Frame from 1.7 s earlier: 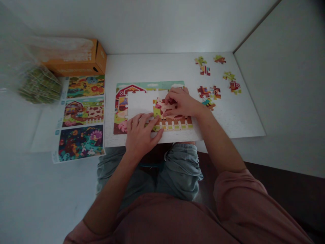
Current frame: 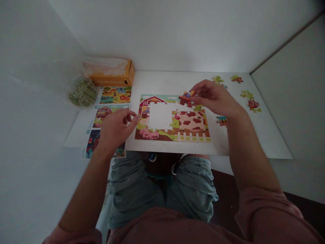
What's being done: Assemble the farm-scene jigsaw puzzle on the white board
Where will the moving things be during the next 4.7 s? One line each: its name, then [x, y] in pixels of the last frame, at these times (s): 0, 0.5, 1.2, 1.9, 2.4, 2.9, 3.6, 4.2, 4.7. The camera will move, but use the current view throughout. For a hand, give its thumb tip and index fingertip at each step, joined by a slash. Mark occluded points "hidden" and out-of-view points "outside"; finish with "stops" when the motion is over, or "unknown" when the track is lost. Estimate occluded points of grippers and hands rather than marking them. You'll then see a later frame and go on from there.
red barn-window puzzle piece: [187, 98] [212, 63] [151, 109] [152, 112] stops
left hand: [137, 120]/[138, 116] [129, 104]/[130, 103] [132, 105]/[133, 104] [137, 110]/[138, 108] [139, 113]/[140, 110] [141, 118]/[145, 115] [141, 119]/[145, 114] [137, 107]/[137, 104] [135, 105]/[134, 97]
right hand: [197, 99]/[195, 92] [216, 68]/[214, 64] [157, 110]/[158, 106] [156, 111]/[155, 109] [154, 110]/[154, 109] [155, 117]/[154, 112] [155, 117]/[154, 114] [207, 75]/[205, 73] [238, 124]/[242, 119]

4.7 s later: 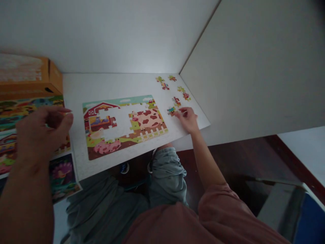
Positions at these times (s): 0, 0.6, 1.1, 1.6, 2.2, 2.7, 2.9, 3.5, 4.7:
teal overalls puzzle piece: [172, 110] [173, 114] [163, 94] [151, 93] [148, 97] [147, 97] [149, 96] [147, 97] [145, 100]
left hand: [73, 121]/[67, 112] [75, 123]/[73, 115] [73, 123]/[73, 116] [73, 122]/[73, 116] [74, 123]/[74, 116] [75, 122]/[75, 116] [75, 122]/[74, 116] [74, 122]/[74, 118] [101, 155]/[99, 144]
right hand: [180, 113]/[181, 109] [177, 121]/[180, 113] [170, 100]/[172, 95] [159, 97]/[160, 89] [155, 99]/[154, 90] [154, 100]/[154, 91] [155, 100]/[157, 90] [153, 102]/[156, 92] [151, 107]/[153, 96]

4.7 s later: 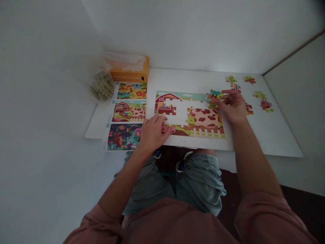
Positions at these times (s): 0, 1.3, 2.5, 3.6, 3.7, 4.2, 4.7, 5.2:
teal overalls puzzle piece: [215, 95] [181, 119] stops
farmer's head puzzle piece: [249, 109] [249, 109] [249, 109] [246, 110] [248, 110] [247, 103] [214, 99] [214, 99]
left hand: [171, 128]/[170, 120] [180, 134]/[181, 122] [183, 132]/[188, 123] [182, 132]/[178, 120] [181, 132]/[177, 120] [179, 133]/[173, 121] [180, 131]/[177, 120] [182, 131]/[180, 120]
right hand: [217, 104]/[226, 93] [193, 125]/[191, 117] [199, 121]/[195, 118] [247, 118]/[255, 114] [247, 120]/[257, 114] [248, 113]/[259, 106] [218, 108]/[225, 103] [219, 110]/[227, 103]

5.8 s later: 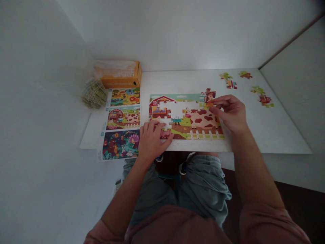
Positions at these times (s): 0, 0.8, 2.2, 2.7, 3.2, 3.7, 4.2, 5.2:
farmer's head puzzle piece: [208, 98] [208, 97] [213, 93] [214, 94] [213, 94] [214, 94] [214, 94] [209, 97]

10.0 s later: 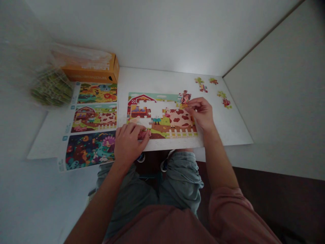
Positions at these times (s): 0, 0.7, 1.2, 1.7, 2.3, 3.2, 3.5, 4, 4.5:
farmer's head puzzle piece: [184, 99] [181, 102] [180, 104] [183, 112] [177, 110] [155, 114] stops
left hand: [148, 136]/[149, 131] [149, 136]/[150, 131] [148, 136]/[148, 131] [149, 136]/[149, 131] [149, 136]/[148, 131] [149, 137]/[149, 129] [153, 136]/[156, 123] [158, 132]/[159, 118] [159, 131]/[159, 118]
right hand: [187, 110]/[192, 103] [189, 109]/[191, 104] [188, 110]/[191, 105] [190, 107]/[190, 105] [188, 109]/[185, 106] [164, 113]/[160, 110] [164, 115]/[161, 111] [165, 114]/[162, 110] [166, 115]/[164, 110]

